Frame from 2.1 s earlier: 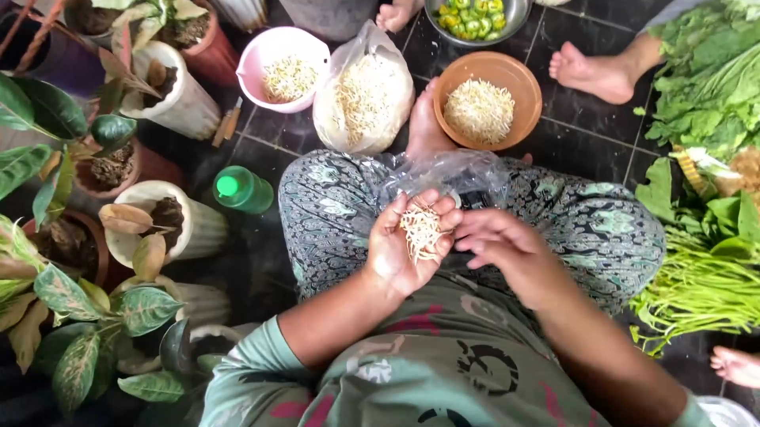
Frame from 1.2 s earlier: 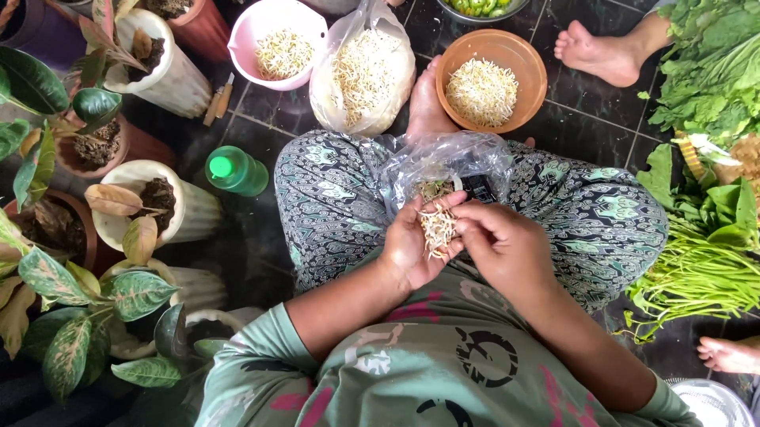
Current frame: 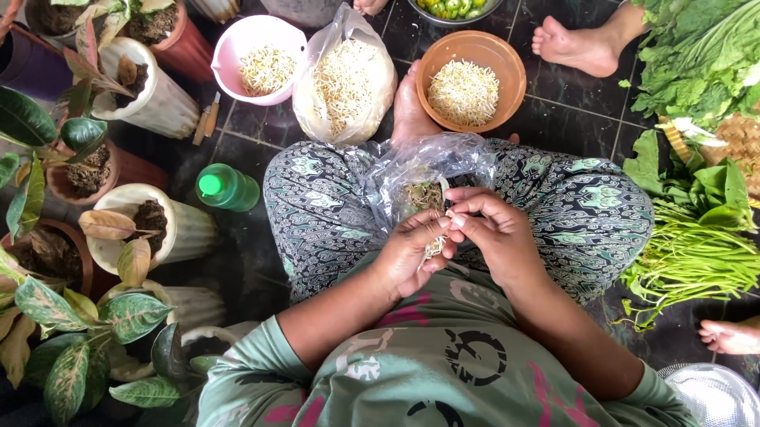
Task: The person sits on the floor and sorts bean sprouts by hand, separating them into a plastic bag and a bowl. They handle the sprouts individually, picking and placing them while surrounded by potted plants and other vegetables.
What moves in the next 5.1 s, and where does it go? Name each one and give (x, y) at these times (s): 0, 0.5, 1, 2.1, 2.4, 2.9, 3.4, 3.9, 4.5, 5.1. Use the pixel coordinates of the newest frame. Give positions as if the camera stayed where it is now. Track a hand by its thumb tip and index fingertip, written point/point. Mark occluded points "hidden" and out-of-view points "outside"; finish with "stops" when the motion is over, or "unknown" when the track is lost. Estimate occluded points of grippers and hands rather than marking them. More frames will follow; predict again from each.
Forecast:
handful of bean sprouts: (433, 248) (428, 241) (405, 216) (418, 228) (428, 241) (420, 234) (414, 222) (424, 227) (431, 241) (427, 238)
left hand: (448, 219)/(449, 223) (437, 214)/(443, 218) (392, 190)/(422, 176) (411, 200)/(435, 188) (443, 214)/(443, 211) (430, 203)/(440, 202) (401, 192)/(430, 187) (397, 191)/(441, 194) (441, 210)/(451, 215) (446, 211)/(443, 214)
right hand: (456, 217)/(454, 213) (475, 175)/(467, 174) (454, 167)/(448, 151) (452, 211)/(451, 207) (459, 206)/(459, 208) (474, 198)/(469, 199) (439, 228)/(433, 221) (434, 223)/(428, 215) (453, 213)/(450, 208) (454, 208)/(453, 209)

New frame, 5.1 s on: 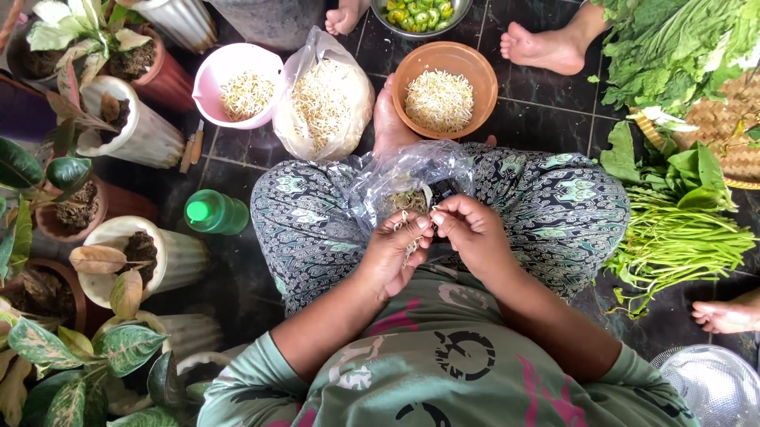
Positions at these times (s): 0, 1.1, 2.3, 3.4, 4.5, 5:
handful of bean sprouts: (411, 246) (409, 238) hidden (404, 219) stops
left hand: (427, 217)/(424, 221) (391, 197)/(428, 214) (402, 176)/(427, 190) (409, 189)/(416, 197) stops
right hand: (434, 214)/(433, 214) (420, 224)/(414, 213) (415, 204)/(417, 198) (415, 182)/(416, 181) (411, 190)/(404, 177) (418, 189)/(415, 183)

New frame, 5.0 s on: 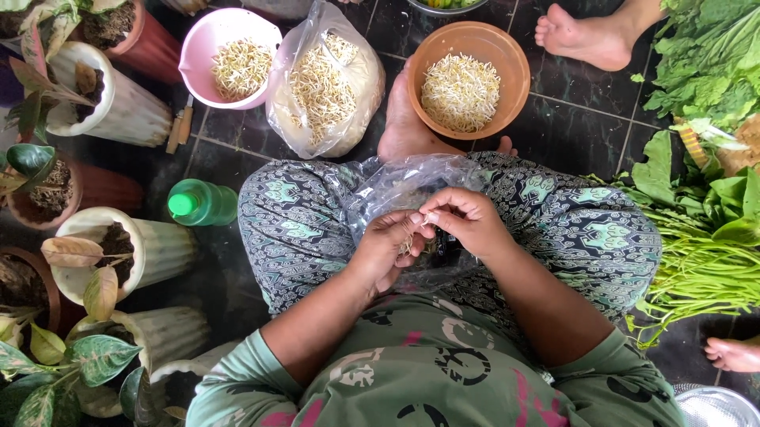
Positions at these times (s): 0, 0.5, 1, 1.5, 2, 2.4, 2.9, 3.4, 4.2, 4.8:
handful of bean sprouts: (406, 244) (407, 247) (412, 238) (405, 242) (409, 248) (413, 252) (395, 254) (406, 262) (394, 242) (364, 208)
orange bowl of bean sprouts: (468, 81) (468, 81) (468, 81) (468, 81) (468, 81) (468, 81) (465, 75) (520, 31) (475, 78) (475, 78)
clear plastic bag with sprout trimmings: (412, 195) (412, 195) (412, 195) (412, 195) (412, 195) (412, 195) (412, 195) (412, 195) (412, 195) (427, 203)
left hand: (422, 214)/(426, 221) (426, 221)/(425, 221) (413, 214)/(435, 219) (396, 214)/(425, 206) (393, 218)/(434, 203) (405, 224)/(435, 211) (401, 230)/(409, 248) (421, 243)/(417, 261) (389, 222)/(413, 201) (350, 190)/(370, 165)
right hand: (429, 215)/(425, 208) (429, 212)/(427, 212) (488, 96)/(481, 86) (474, 123)/(466, 111) (429, 250)/(427, 248) (425, 251)/(420, 235) (496, 100)/(512, 107) (563, 77)/(562, 78) (530, 89)/(534, 81) (438, 277)/(428, 258)

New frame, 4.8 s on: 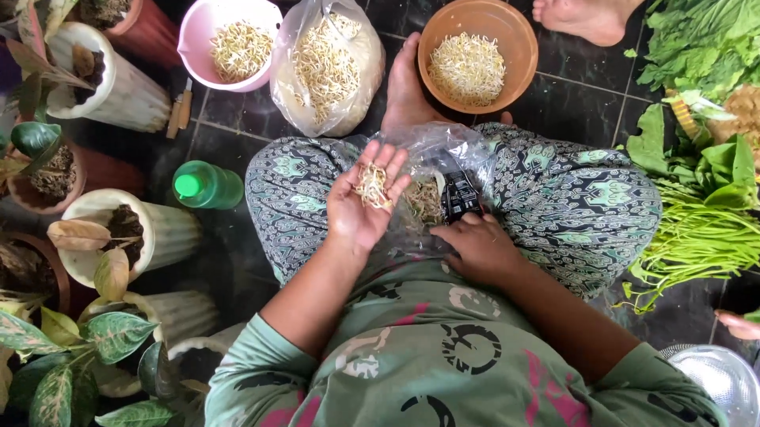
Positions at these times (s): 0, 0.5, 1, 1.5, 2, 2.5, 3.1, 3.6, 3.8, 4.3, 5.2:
handful of bean sprouts: (372, 185) (396, 189) (420, 209) (426, 234) (431, 243) (430, 252) (414, 235) (421, 241) (421, 241) (421, 240) (414, 222)
clear plastic bag with sprout trimmings: (430, 183) (450, 185) (438, 172) stops
left hand: (357, 168)/(376, 143) (379, 166)/(410, 140) (396, 183)/(434, 154) (433, 206)/(443, 202) (453, 219)/(453, 219) (456, 228)/(454, 228) (429, 209)/(434, 208) (436, 211)/(447, 217) (436, 209)/(447, 217) (439, 214)/(443, 218) (451, 220)/(450, 208)
right hand: (444, 254)/(433, 236) (470, 241)/(462, 226) (435, 238)/(434, 225) (467, 225)/(471, 220) (466, 224)/(473, 222) (464, 237)/(465, 239) (476, 223)/(468, 221) (462, 226)/(456, 212) (449, 228)/(450, 204) (462, 216)/(459, 207) (454, 221)/(453, 218)

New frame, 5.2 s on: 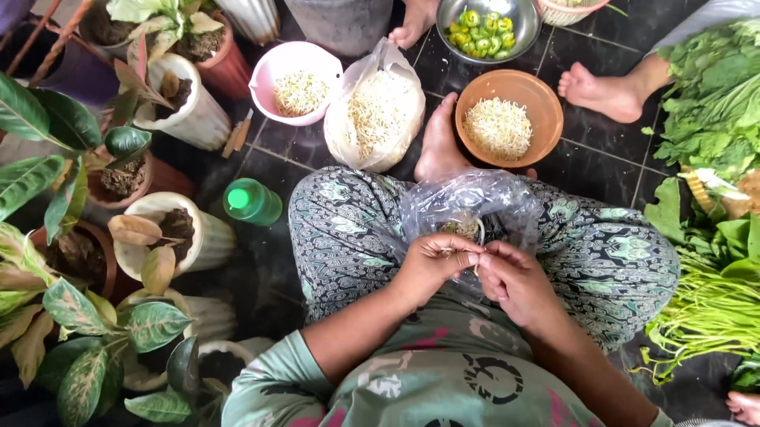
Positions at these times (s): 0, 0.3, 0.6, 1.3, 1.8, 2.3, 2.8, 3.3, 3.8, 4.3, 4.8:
handful of bean sprouts: (448, 253) (450, 253) (458, 262) (442, 252) (446, 257) (454, 268) (455, 255) (454, 263) (453, 271) (442, 242) (443, 239)
left hand: (482, 254)/(482, 244) (480, 253)/(478, 250) (482, 262)/(479, 264) (418, 219)/(467, 222) (424, 224)/(471, 227) (474, 252)/(470, 241) (485, 259)/(485, 252) (469, 236)/(472, 244) (471, 247)/(475, 250) (426, 213)/(464, 206) (423, 213)/(459, 200)
right hand: (482, 258)/(482, 255) (477, 262)/(477, 261) (477, 278)/(481, 276) (483, 256)/(484, 246) (473, 254)/(471, 242) (482, 246)/(483, 237) (481, 266)/(480, 264) (498, 269)/(495, 273) (495, 272)/(494, 276) (502, 266)/(489, 261) (462, 262)/(461, 252)

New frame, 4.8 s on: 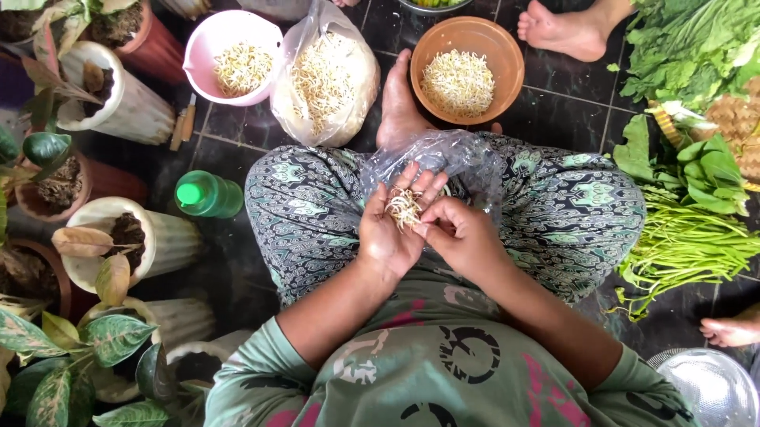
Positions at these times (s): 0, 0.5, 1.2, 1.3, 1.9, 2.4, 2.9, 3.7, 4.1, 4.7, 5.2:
handful of bean sprouts: (404, 209) (417, 235) (427, 240) (429, 242) (417, 219) (425, 238) (422, 237) (428, 246) (424, 233) (419, 220) (421, 226)
left hand: (380, 184)/(416, 165) (433, 208)/(437, 205) (444, 216)/(444, 216) (446, 217)/(447, 218) (398, 188)/(445, 188) (419, 204)/(446, 212) (434, 213)/(448, 206) (447, 225)/(451, 221) (431, 207)/(444, 211) (384, 185)/(441, 177) (404, 197)/(446, 186)
right hand: (424, 230)/(422, 220) (441, 217)/(442, 211) (444, 218)/(450, 209) (457, 216)/(456, 213) (482, 197)/(478, 237) (446, 226)/(437, 210) (458, 208)/(456, 204) (452, 222)/(449, 210) (482, 219)/(474, 213) (451, 216)/(444, 205) (451, 214)/(453, 207)

